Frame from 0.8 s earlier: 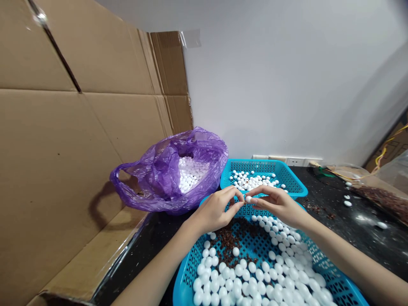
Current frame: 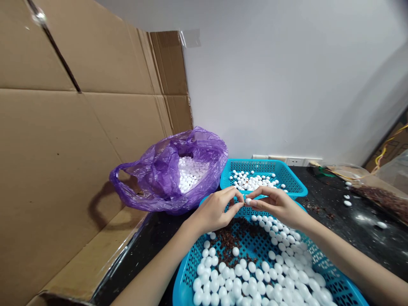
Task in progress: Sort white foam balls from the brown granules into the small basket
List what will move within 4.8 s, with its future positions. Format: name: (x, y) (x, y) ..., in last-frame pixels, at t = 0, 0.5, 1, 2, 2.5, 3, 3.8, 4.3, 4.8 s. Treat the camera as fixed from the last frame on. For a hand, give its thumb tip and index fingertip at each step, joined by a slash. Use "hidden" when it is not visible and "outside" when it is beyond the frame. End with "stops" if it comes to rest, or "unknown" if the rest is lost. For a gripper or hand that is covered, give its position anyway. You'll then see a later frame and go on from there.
left hand: (242, 205)/(242, 205) (241, 207)/(242, 207) (241, 206)/(242, 206) (240, 204)/(241, 201) (241, 206)/(241, 202) (242, 209)/(242, 202) (242, 205)/(237, 197) (242, 205)/(233, 199) (242, 204)/(232, 203)
right hand: (252, 204)/(249, 203) (251, 206)/(249, 205) (249, 207)/(249, 206) (265, 181)/(264, 173) (257, 209)/(253, 212) (268, 224)/(264, 224) (249, 210)/(250, 205) (250, 211)/(255, 207) (251, 210)/(258, 207)

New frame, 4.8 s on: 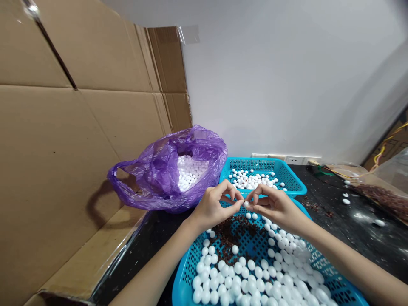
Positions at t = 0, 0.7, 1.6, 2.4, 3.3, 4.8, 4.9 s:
left hand: (241, 202)/(231, 202) (241, 202)/(230, 206) (242, 204)/(232, 208) (238, 201)/(234, 198) (242, 208)/(237, 208) (235, 222)/(239, 224) (235, 224)/(240, 225)
right hand: (250, 208)/(257, 205) (249, 205)/(256, 205) (250, 207)/(256, 206) (250, 202)/(254, 200) (249, 206)/(256, 204) (262, 216)/(251, 218) (262, 217)/(253, 218)

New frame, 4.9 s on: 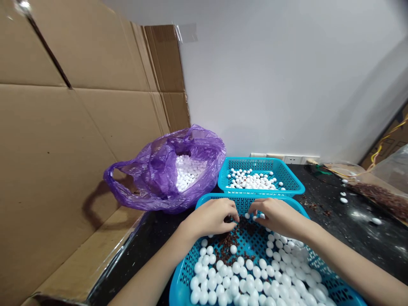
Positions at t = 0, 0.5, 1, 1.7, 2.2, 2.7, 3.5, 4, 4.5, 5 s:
white foam ball: (254, 217) (256, 219) (256, 219) (249, 213) (248, 195) (247, 196) (247, 198) (248, 200) (248, 198) (251, 189)
left hand: (233, 224)/(239, 225) (234, 227)/(237, 230) (231, 233)/(234, 234) (239, 216)/(240, 218) (239, 197)/(240, 198) (241, 199)/(240, 200) (241, 200)/(240, 202) (243, 202)/(241, 203) (241, 200)/(240, 189) (243, 209)/(245, 183)
right hand: (261, 216)/(251, 218) (261, 218)/(255, 222) (261, 219)/(254, 221) (251, 213)/(249, 215) (251, 198)/(254, 195) (251, 199)/(250, 195) (251, 202)/(247, 197) (250, 205)/(248, 199) (251, 202)/(249, 197) (253, 194)/(253, 189)

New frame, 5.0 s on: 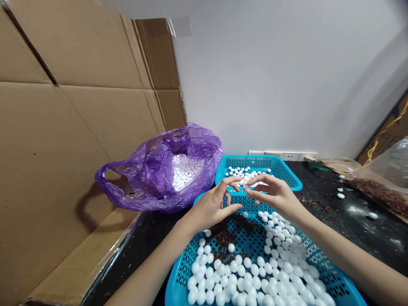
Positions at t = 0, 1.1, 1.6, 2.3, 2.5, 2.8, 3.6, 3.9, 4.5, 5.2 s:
left hand: (240, 207)/(241, 181) (231, 220)/(233, 220) (228, 231)/(233, 228) (233, 220)/(239, 222) (232, 216)/(239, 218) (232, 217)/(241, 218) (235, 219)/(241, 220) (235, 206)/(239, 209) (237, 198)/(238, 201) (238, 195)/(226, 197)
right hand: (250, 192)/(250, 187) (261, 205)/(269, 214) (254, 230)/(259, 231) (253, 231)/(248, 231) (244, 225)/(245, 222) (245, 223)/(245, 224) (245, 220)/(245, 220) (243, 206)/(245, 208) (247, 194)/(240, 189) (248, 197)/(244, 195)

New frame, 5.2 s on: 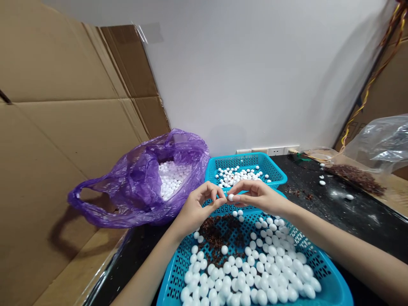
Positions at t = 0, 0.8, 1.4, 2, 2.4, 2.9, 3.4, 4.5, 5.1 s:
white foam ball: (231, 197) (230, 201) (231, 204) (231, 199) (232, 200) (234, 187) hidden hidden hidden
white foam ball: hidden hidden hidden hidden hidden hidden hidden (250, 254) (234, 213)
left hand: (224, 199)/(213, 202) (226, 202)/(215, 203) (229, 205)/(219, 204) (223, 198)/(215, 200) (228, 202)/(223, 201) (220, 194)/(219, 194) (223, 197)/(221, 198) (226, 241)/(228, 240) (228, 211)/(228, 214)
right hand: (233, 200)/(230, 198) (233, 204)/(230, 201) (234, 207)/(232, 204) (235, 202)/(230, 197) (235, 204)/(233, 200) (236, 191)/(234, 187) (247, 169)/(250, 173) (251, 260)/(249, 253) (237, 217)/(236, 213)

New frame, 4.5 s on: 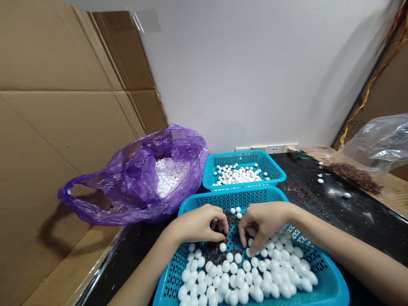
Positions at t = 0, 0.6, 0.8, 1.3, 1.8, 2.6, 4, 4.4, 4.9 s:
white foam ball: (249, 252) (233, 211) (232, 195) (232, 195) (231, 198) (231, 200) (230, 198) (235, 181) hidden
left hand: (224, 239)/(226, 237) (227, 209)/(227, 212) (225, 197)/(225, 200) (224, 198)/(224, 201) (225, 200)/(224, 202) (227, 201)/(224, 203) (229, 201)/(222, 202) (233, 211)/(223, 210) (231, 214)/(233, 216)
right hand: (250, 258)/(247, 251) (236, 215)/(235, 211) (233, 198)/(235, 195) (236, 199)/(231, 194) (236, 202)/(232, 197) (235, 206)/(234, 200) (235, 201)/(234, 197) (236, 184)/(238, 183) (236, 191)/(237, 193)

